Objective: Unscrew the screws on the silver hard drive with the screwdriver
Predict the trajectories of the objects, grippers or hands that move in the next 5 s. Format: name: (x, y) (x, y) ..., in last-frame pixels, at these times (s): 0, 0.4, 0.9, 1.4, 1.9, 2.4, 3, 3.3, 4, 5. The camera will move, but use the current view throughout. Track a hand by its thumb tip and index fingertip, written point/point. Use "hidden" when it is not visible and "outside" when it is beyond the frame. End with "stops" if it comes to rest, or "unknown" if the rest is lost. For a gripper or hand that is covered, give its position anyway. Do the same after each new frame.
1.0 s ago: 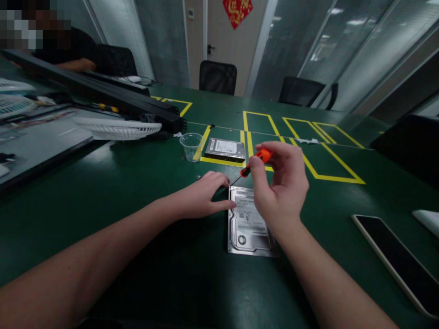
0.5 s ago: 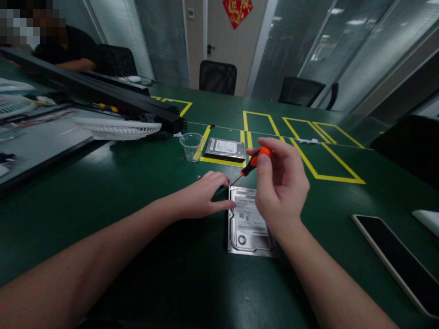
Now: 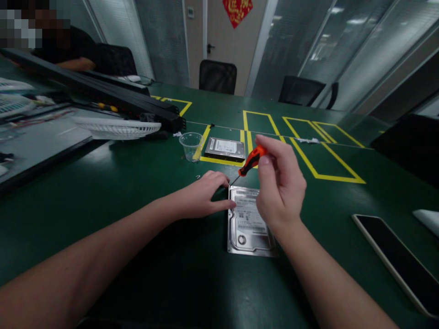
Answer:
right hand: (265, 161)/(256, 139) (253, 163)/(258, 141) (264, 162)/(256, 135) (259, 164)/(256, 139) (261, 165)/(260, 136) (257, 164)/(254, 137) stops

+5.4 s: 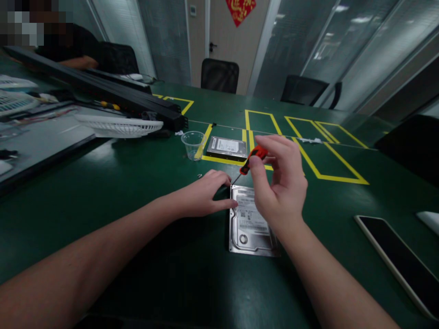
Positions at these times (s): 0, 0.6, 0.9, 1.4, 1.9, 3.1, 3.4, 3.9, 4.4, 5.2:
right hand: (255, 163)/(254, 139) (256, 163)/(257, 138) (266, 162)/(257, 135) (252, 162)/(257, 139) (252, 163)/(257, 139) (256, 162)/(257, 138) (267, 160)/(258, 137) (257, 160)/(260, 141) (259, 161)/(260, 140) (255, 162)/(258, 142)

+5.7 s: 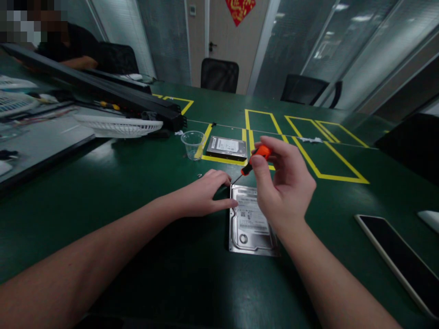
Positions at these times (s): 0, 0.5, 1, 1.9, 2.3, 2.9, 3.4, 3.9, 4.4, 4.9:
right hand: (257, 161)/(261, 139) (257, 160)/(257, 141) (259, 161)/(260, 139) (266, 162)/(259, 137) (257, 162)/(264, 142) (266, 160)/(260, 139) (266, 162)/(263, 140) (270, 161)/(259, 138) (256, 161)/(258, 140) (257, 161)/(258, 140)

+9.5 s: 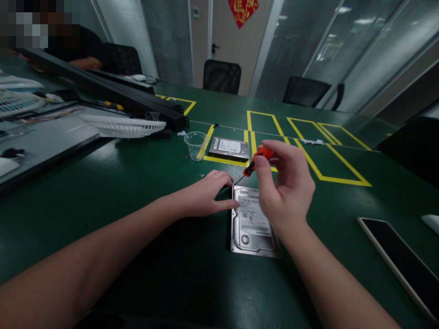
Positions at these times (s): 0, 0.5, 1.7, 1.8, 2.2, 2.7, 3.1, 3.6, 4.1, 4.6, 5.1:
right hand: (258, 163)/(261, 143) (261, 163)/(262, 143) (261, 162)/(265, 143) (257, 163)/(264, 143) (267, 162)/(260, 143) (261, 165)/(261, 138) (261, 163)/(260, 140) (269, 163)/(263, 139) (270, 162)/(260, 141) (262, 163)/(262, 142) (264, 162)/(259, 141)

